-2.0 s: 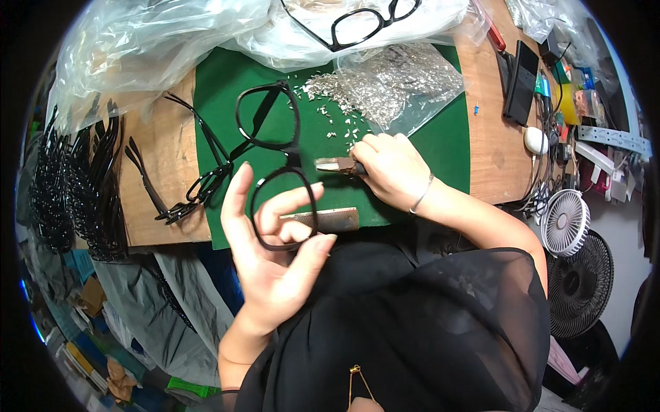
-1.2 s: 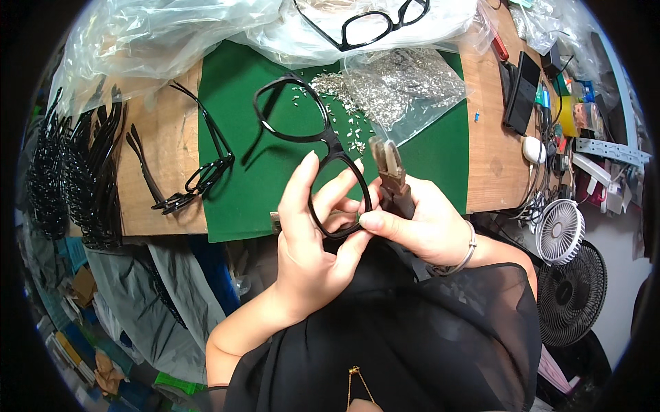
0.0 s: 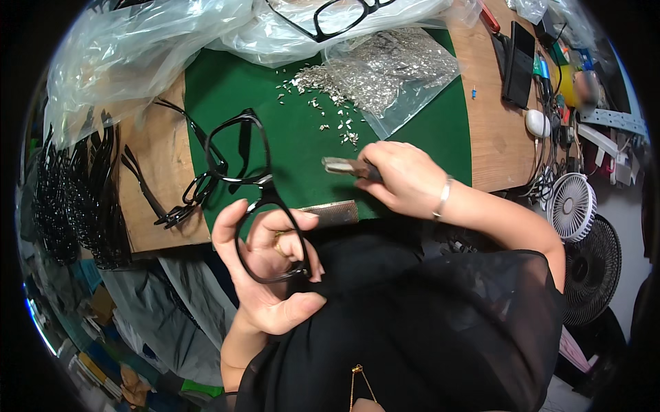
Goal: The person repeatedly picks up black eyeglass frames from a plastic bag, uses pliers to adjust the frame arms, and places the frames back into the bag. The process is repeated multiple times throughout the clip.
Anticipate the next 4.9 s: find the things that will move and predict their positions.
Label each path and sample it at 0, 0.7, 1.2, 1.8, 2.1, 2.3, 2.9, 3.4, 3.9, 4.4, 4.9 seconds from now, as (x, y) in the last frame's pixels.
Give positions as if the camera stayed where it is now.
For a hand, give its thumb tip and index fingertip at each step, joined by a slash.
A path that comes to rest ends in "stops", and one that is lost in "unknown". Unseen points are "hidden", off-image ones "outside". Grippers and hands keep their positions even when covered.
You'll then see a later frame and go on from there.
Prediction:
metal pliers with dark handles: (358, 169) (370, 183) (361, 164) (373, 219) (353, 241) (358, 236) (356, 198) (349, 159) (352, 161) (395, 161) (396, 169)
black eyeglass frame: (267, 187) (317, 220) (324, 221) (301, 259) (309, 270) (313, 269) (207, 189) hidden hidden hidden hidden
black eyeglass frame: (370, 8) (370, 8) (370, 8) (370, 8) (370, 8) (370, 8) (370, 8) (367, 6) (201, 75) (296, 143) (310, 140)
left hand: (320, 275)/(234, 193) (338, 242)/(318, 209) (348, 252)/(328, 208) (328, 293)/(317, 242) (331, 292)/(326, 257) (328, 281)/(327, 254) (215, 206)/(209, 176) (325, 31)/(304, 6) (216, 258)/(182, 108) (351, 239)/(259, 154) (360, 219)/(285, 157)
right hand: (363, 192)/(369, 171) (341, 203)/(345, 193) (329, 200)/(336, 190) (361, 241)/(358, 218) (356, 253)/(350, 231) (355, 243)/(353, 221) (349, 221)/(354, 200) (360, 172)/(358, 159) (355, 173)/(352, 160) (367, 188)/(372, 177) (362, 210)/(362, 194)

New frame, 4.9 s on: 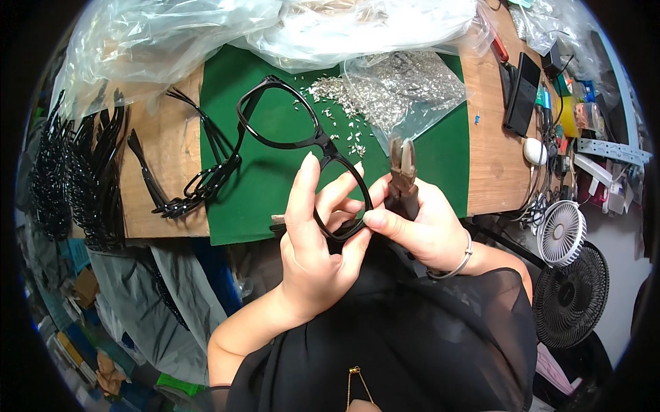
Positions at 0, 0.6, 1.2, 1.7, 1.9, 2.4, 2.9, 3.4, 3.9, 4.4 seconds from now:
metal pliers with dark handles: (403, 182) (399, 198) (363, 236) (353, 157) (352, 145) (374, 192) (374, 177) (354, 245) (371, 206) (349, 186)
black eyeglass frame: (326, 146) (328, 144) (325, 159) (292, 206) (303, 230) (325, 225) (326, 232) (314, 269) (282, 236) (210, 177)
left hand: (364, 226)/(305, 158) (355, 240)/(291, 155) (348, 247)/(293, 160) (312, 271)/(252, 197) (311, 297)/(287, 201) (343, 254)/(325, 211) (343, 266)/(329, 216) (328, 290)/(328, 257) (300, 252)/(294, 225) (209, 188)/(198, 162)
right hand: (369, 217)/(369, 202) (371, 235)/(371, 217) (367, 251)/(376, 231) (365, 166)/(367, 154) (361, 160)/(363, 148) (343, 207)/(350, 192) (341, 216)/(347, 202) (356, 254)/(352, 233) (362, 228)/(371, 206) (341, 207)/(350, 189)

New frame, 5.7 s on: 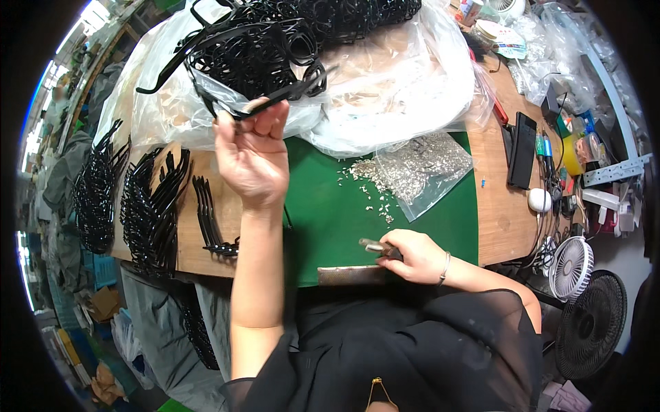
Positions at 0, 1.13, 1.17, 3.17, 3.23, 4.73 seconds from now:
metal pliers with dark handles: (387, 250) (389, 221) (391, 221) (393, 280) (395, 280) (395, 234)
black eyeglass frame: (247, 111) (330, 237) (329, 237) (359, 220) (361, 219) (368, 268)
left hand: (216, 124)/(239, 108) (360, 309)/(295, 236) (361, 307)/(297, 235) (384, 286)/(342, 223) (383, 285)/(343, 221) (385, 292)/(371, 260)
right hand: (383, 265)/(385, 251) (394, 230)/(396, 222) (395, 231)/(397, 223) (395, 293)/(406, 279) (394, 296)/(405, 281) (373, 247)/(375, 250)

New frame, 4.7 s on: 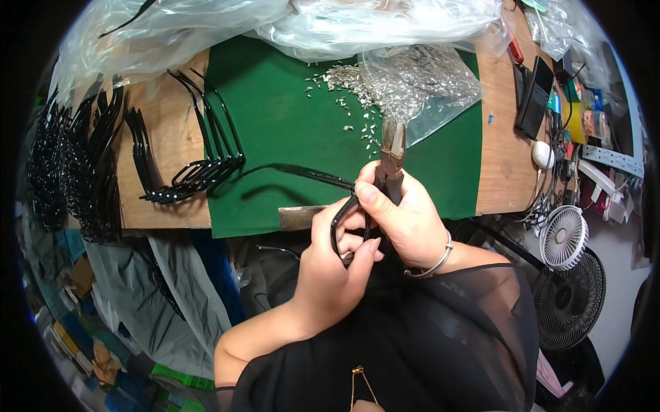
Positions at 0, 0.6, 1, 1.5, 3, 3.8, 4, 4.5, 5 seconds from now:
metal pliers with dark handles: (390, 168) (371, 246) (373, 243) (389, 182) (393, 159) (374, 194) (398, 174) (376, 162) (399, 210)
black eyeglass frame: (350, 214) (328, 271) (331, 269) (204, 173) hidden hidden hidden hidden hidden
black eyeglass frame: hidden hidden hidden hidden outside (152, 120) (260, 165) (298, 158) (301, 162)
left hand: (370, 246)/(353, 202) (348, 298)/(345, 257) (339, 282)/(349, 258) (226, 196)/(200, 149) (164, 36)/(155, 20) (165, 242)/(139, 160) (292, 236)/(227, 172) (344, 244)/(268, 161) (363, 234)/(275, 175)
right hand: (359, 185)/(359, 188) (375, 256)/(368, 238) (370, 246)/(374, 228) (377, 203)/(384, 185) (378, 176)/(382, 165) (388, 202)/(383, 166) (404, 185)/(403, 151) (386, 172)/(384, 158) (358, 228)/(366, 213)

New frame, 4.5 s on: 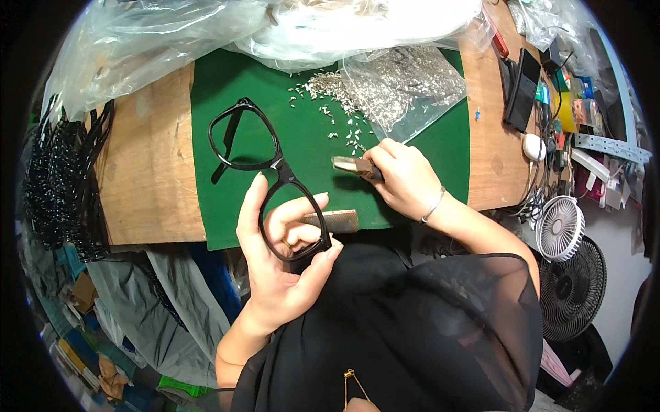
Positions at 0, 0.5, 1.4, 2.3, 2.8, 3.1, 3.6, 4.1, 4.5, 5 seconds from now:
metal pliers with dark handles: (363, 167) (385, 215) (363, 249) (366, 158) (358, 147) (381, 193) (372, 175) (379, 192) (355, 246) (352, 236)
black eyeglass frame: (283, 170) (285, 174) (295, 176) (279, 201) (314, 218) (335, 233) (333, 237) (322, 239) (310, 274) (319, 264)
left hand: (333, 250)/(253, 176) (352, 239)/(260, 189) (350, 265)/(258, 182) (316, 260)/(260, 200) (335, 240)/(331, 239) (357, 257)/(334, 214) (357, 261)/(337, 220) (349, 269)/(333, 222) (335, 299)/(332, 262) (329, 279)/(330, 251)
right hand: (374, 176)/(371, 162) (345, 235)/(352, 220) (365, 271)/(367, 247) (376, 173)/(380, 161) (362, 157)/(372, 149) (350, 211)/(356, 201) (344, 212)/(349, 209) (345, 221)/(349, 202) (360, 259)/(353, 238) (352, 239)/(356, 223)

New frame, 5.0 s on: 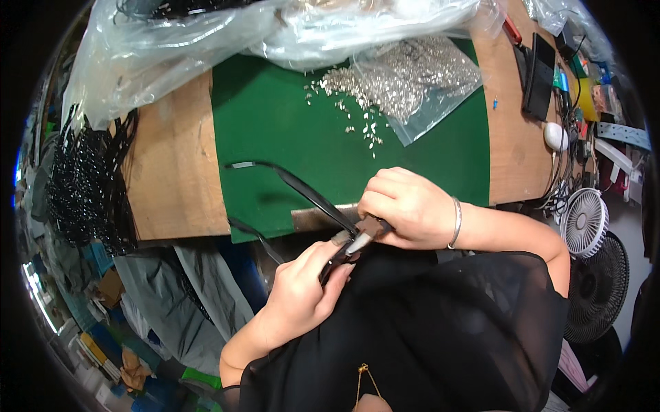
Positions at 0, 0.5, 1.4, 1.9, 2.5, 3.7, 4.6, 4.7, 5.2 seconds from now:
metal pliers with dark handles: (370, 227) (381, 190) (370, 179) (392, 148) (383, 150) (388, 189) (376, 229) (380, 223) (364, 141)
black eyeglass frame: (334, 252) (203, 182) (208, 203) stops
black eyeglass frame: hidden hidden (104, 206) (268, 190) (306, 170) (322, 149) (318, 156) (319, 156) (317, 194)
left hand: (346, 269)/(346, 241) (224, 185)/(217, 161) (54, 200)/(30, 159) (237, 270)/(229, 240) (337, 243)/(287, 196) (371, 231)/(293, 159) (354, 241)/(290, 159) (353, 237)/(292, 159) (345, 250)/(298, 194)
right hand: (370, 230)/(374, 213) (373, 207)/(377, 188) (383, 188)/(375, 163) (398, 163)/(399, 151) (393, 162)/(392, 150) (362, 225)/(360, 214) (381, 248)/(393, 228) (381, 247)/(392, 224) (378, 155)/(381, 143)

